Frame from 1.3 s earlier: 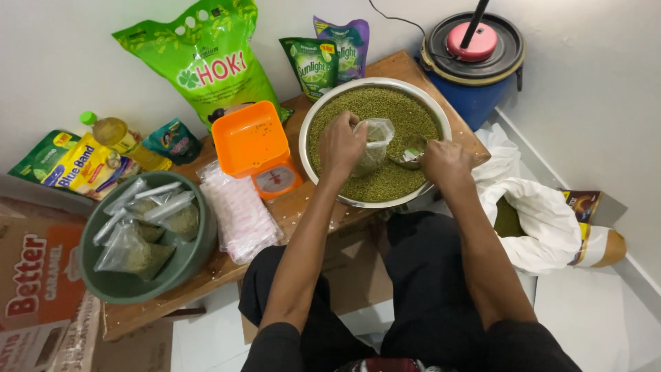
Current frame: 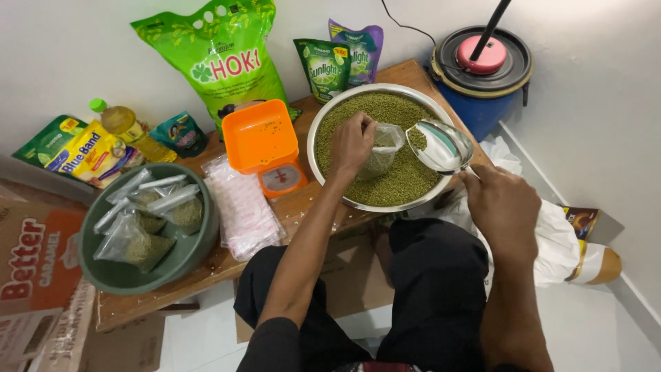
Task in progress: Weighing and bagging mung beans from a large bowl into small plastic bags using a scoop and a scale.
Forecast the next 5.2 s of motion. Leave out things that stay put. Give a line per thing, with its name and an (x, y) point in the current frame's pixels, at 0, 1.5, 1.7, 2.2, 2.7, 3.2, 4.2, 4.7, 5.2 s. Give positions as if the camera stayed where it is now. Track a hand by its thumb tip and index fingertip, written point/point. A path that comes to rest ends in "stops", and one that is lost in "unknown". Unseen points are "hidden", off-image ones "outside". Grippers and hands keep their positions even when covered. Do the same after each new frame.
metal scoop: (438, 147) (416, 159) (416, 160) stops
small clear plastic bag of mung beans: (382, 149) (384, 149) (384, 148) (378, 146) (364, 129) (318, 118) (250, 125) stops
left hand: (374, 124)/(373, 129) (382, 138)/(370, 137) (379, 143)/(370, 136) (368, 132)/(367, 129) (346, 110)/(345, 108) (288, 99)/(291, 95) (218, 106)/(219, 108) (215, 108)/(219, 116) (208, 148)/(213, 154)
right hand: (463, 173)/(471, 169) (436, 168)/(437, 170) (423, 151)/(441, 152) (396, 129)/(397, 138) (384, 108)/(386, 114) (338, 97)/(342, 113) (263, 101)/(276, 117) (257, 99)/(281, 118) (296, 133)/(306, 140)

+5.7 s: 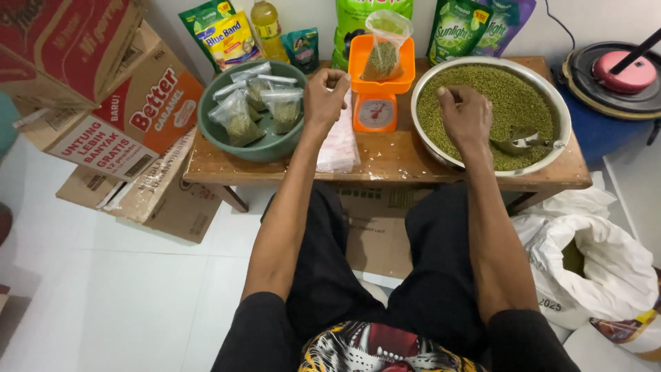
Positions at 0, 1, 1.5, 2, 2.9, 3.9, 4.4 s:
small clear plastic bag of mung beans: (384, 49) (384, 49) (384, 49) (384, 43) (384, 35) (375, 117) (371, 139)
left hand: (348, 75)/(347, 80) (346, 68)/(343, 64) (363, 28)/(356, 32) (378, 19)/(377, 24) outside/(376, 3) (365, 96)/(364, 98) (360, 120)/(359, 121)
right hand: (441, 88)/(441, 99) (427, 70)/(429, 72) (416, 21)/(417, 31) (405, 16)/(409, 44) (413, 4)/(413, 26) (396, 103)/(396, 115) (392, 132)/(390, 138)

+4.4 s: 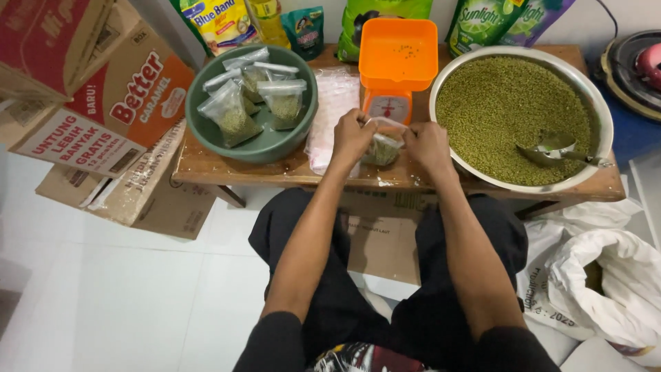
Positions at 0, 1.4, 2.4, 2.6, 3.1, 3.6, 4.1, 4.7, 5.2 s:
small clear plastic bag of mung beans: (383, 143) (390, 143) (394, 141) (392, 142) (394, 139) (398, 142) (398, 140) stops
left hand: (373, 122)/(371, 123) (375, 127)/(370, 118) (378, 122)/(374, 112) (383, 121)/(386, 123) (387, 116)/(383, 112) (393, 119)/(392, 121) (381, 117)/(383, 109) (394, 114)/(393, 108) (383, 110)/(384, 104)
right hand: (406, 134)/(404, 140) (410, 125)/(414, 121) (419, 124)/(423, 117) (413, 128)/(408, 123) (412, 119)/(420, 114) (414, 129)/(409, 124) (420, 121)/(424, 111) (413, 114)/(414, 110) (431, 118)/(429, 111)

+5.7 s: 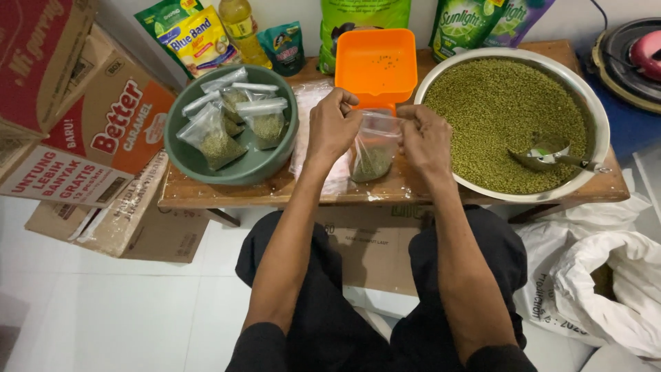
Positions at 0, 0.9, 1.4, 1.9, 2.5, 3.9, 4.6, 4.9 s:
left hand: (352, 118)/(356, 105) (363, 136)/(360, 119) (381, 168)/(368, 125) (377, 158)/(363, 130) (378, 159)/(368, 133) (348, 135)/(356, 125) (359, 140)/(368, 132) (350, 138)/(363, 134)
right hand: (406, 124)/(397, 114) (394, 139)/(401, 130) (370, 170)/(386, 149) (381, 157)/(383, 158) (390, 134)/(395, 122) (386, 147)/(387, 128) (394, 145)/(388, 137) (399, 143)/(388, 138)

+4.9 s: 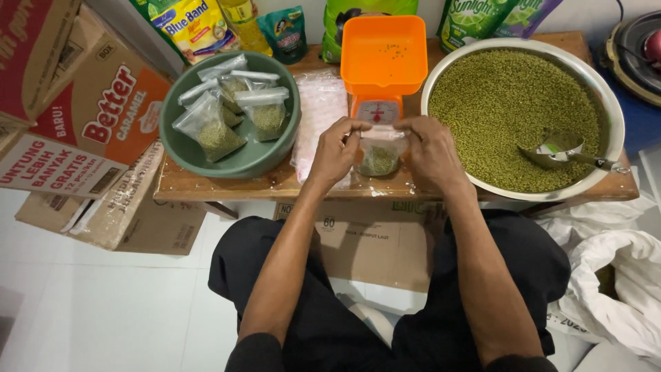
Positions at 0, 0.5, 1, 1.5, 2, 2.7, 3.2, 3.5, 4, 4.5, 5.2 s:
left hand: (358, 130)/(370, 126) (368, 137)/(371, 129) (357, 133)/(371, 125) (369, 141)/(374, 131) (366, 137)/(372, 126) (373, 156)/(375, 137) (372, 149)/(377, 145) (369, 145)/(375, 140) (366, 145)/(371, 141) (366, 145)/(373, 141) (365, 142)/(370, 135)
right hand: (408, 137)/(396, 131) (400, 141)/(399, 134) (402, 141)/(396, 133) (400, 143)/(400, 137) (396, 145)/(397, 135) (401, 150)/(403, 150) (379, 147)/(381, 145) (390, 143)/(398, 148) (400, 146)/(408, 146) (388, 145)/(394, 148) (409, 136)/(413, 140)

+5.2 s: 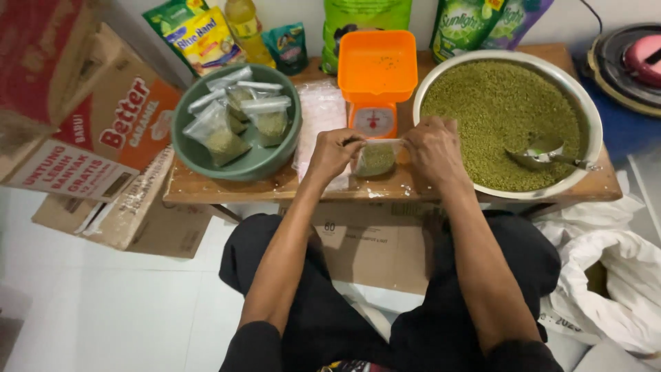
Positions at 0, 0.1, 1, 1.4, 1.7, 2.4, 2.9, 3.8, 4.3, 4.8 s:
small clear plastic bag of mung beans: (376, 157) (378, 153) (309, 110) (268, 121) (270, 144) (273, 152) (256, 143) stops
left hand: (363, 145)/(368, 139) (362, 139)/(367, 134) (263, 88)/(262, 80) (214, 103)/(212, 96) (230, 130)/(228, 122) (235, 127)/(227, 114) (303, 114)/(304, 108) (341, 160)/(347, 151) (327, 165)/(328, 166) (320, 120)/(320, 120)
right hand: (403, 140)/(408, 143) (406, 137)/(410, 137) (323, 80)/(330, 81) (270, 95)/(277, 93) (272, 127)/(281, 128) (275, 135)/(277, 127) (330, 136)/(330, 128) (385, 157)/(391, 155) (385, 170)/(390, 167) (383, 160)/(390, 157)

